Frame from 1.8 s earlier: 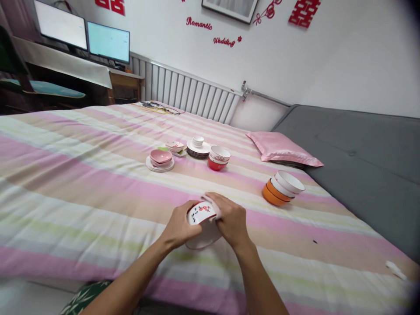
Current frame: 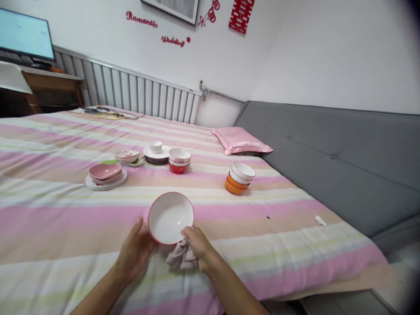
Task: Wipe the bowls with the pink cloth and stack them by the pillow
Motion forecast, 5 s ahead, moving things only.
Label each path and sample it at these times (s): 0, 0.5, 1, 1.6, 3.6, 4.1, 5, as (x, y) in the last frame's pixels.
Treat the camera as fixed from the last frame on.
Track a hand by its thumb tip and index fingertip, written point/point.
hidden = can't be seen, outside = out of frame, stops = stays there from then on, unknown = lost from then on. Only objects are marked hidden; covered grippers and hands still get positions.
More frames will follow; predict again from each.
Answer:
white bowl with red rim: (171, 218) (198, 186) (214, 168) stops
white bowl with red floral print: (180, 156) (180, 156) (180, 156) (177, 157) (162, 183) (176, 184) (164, 184)
pink cloth: (182, 254) (200, 201) (209, 176) (179, 167) (172, 178) (166, 180) (165, 175)
left hand: (147, 214)/(164, 211) (160, 217)/(147, 208) (159, 217)/(147, 210) (156, 217)/(148, 211) (158, 180)/(165, 179) (164, 182)/(167, 179) (161, 181)/(160, 177)

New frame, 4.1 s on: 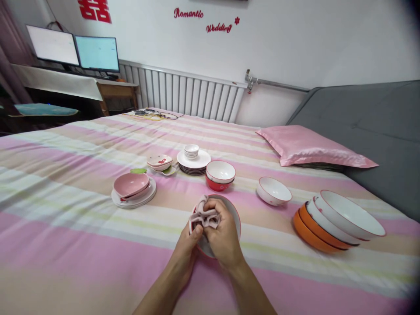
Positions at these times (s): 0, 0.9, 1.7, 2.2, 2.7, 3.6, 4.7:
white bowl with red floral print: (220, 225) (199, 224) (188, 210) (178, 210) (186, 220) (186, 219) (211, 225)
pink cloth: (205, 217) (203, 210) (194, 231) (233, 203) (193, 215) (188, 214) (234, 205)
left hand: (201, 223)/(206, 210) (196, 222)/(195, 204) (198, 232)/(177, 199) (187, 221)/(166, 199) (192, 233)/(186, 209) (189, 229)/(182, 208) (217, 249)/(191, 196)
right hand: (205, 226)/(203, 214) (209, 211)/(197, 209) (197, 232)/(180, 225) (232, 211)/(227, 191) (187, 226)/(187, 202) (175, 232)/(178, 205) (228, 192)/(221, 203)

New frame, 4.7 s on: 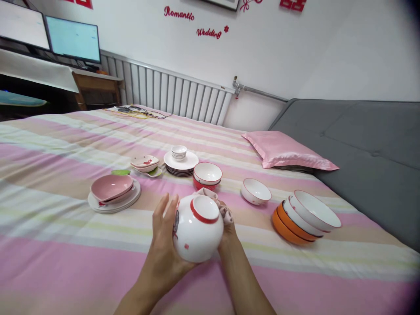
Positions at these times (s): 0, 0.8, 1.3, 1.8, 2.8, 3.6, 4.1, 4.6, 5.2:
white bowl with red floral print: (198, 227) (174, 239) (187, 224) (189, 229) (177, 225) (185, 228) (169, 220) (173, 227) (195, 246)
pink cloth: (220, 207) (205, 222) (208, 218) (212, 215) (156, 222) (217, 224) (181, 229) (173, 210) (210, 217)
left hand: (204, 250)/(179, 200) (167, 245)/(160, 199) (172, 219)/(180, 217) (174, 222)/(180, 245) (147, 223)/(173, 210) (164, 215)/(175, 207) (149, 215)/(171, 205) (160, 221)/(176, 242) (183, 250)/(181, 269)
right hand: (215, 195)/(208, 205) (193, 206)/(181, 211) unknown

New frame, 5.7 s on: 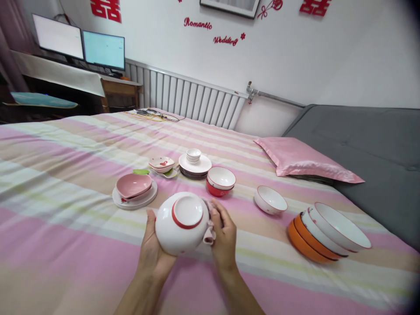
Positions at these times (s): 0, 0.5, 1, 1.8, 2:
white bowl with red floral print: (182, 223) (184, 225) (183, 224) (187, 229) (190, 229)
pink cloth: (209, 227) (206, 234) (210, 250) (182, 235) (183, 224)
left hand: (153, 210)/(171, 199) (168, 209)/(178, 207) (165, 208)/(176, 207) (179, 216)/(184, 210) (184, 228)/(179, 216)
right hand: (217, 210)/(213, 199) (211, 224)/(204, 206) (214, 237)/(200, 232) (181, 250)/(180, 216) (171, 252)/(165, 224)

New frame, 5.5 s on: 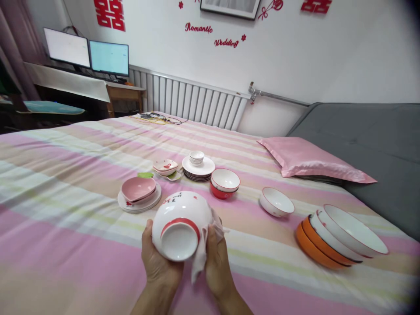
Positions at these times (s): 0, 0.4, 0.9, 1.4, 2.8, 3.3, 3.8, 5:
white bowl with red floral print: (182, 225) (192, 232) (199, 250) (204, 247) (179, 227) (184, 234) (185, 257) (199, 218)
pink cloth: hidden (225, 243) (216, 229) (197, 248) (195, 241) (211, 244) (208, 255) (222, 228)
left hand: (155, 217)/(165, 210) (164, 217)/(176, 221) (199, 226)/(195, 240) (191, 225)/(189, 253) unknown

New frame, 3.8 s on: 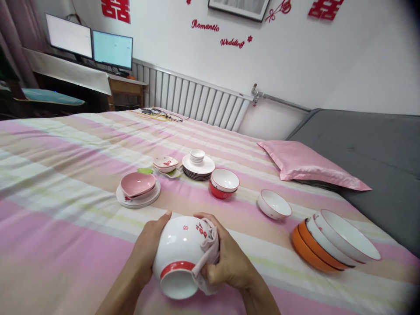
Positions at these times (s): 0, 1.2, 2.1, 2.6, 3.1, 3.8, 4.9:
white bowl with red floral print: (184, 255) (199, 216) (194, 235) (201, 224) (203, 228) (195, 240) (203, 233)
pink cloth: (207, 254) (221, 227) (207, 245) (227, 236) (220, 241) (211, 248) (231, 241)
left hand: (174, 215)/(172, 229) (203, 230)/(188, 200) (186, 241)/(197, 206) (198, 243)/(181, 196) (203, 253)/(181, 196) (188, 246)/(196, 204) (200, 258)/(184, 199)
right hand: (204, 276)/(196, 219) (212, 238)/(215, 216) (202, 258)/(209, 233) (219, 247)/(218, 218) unknown

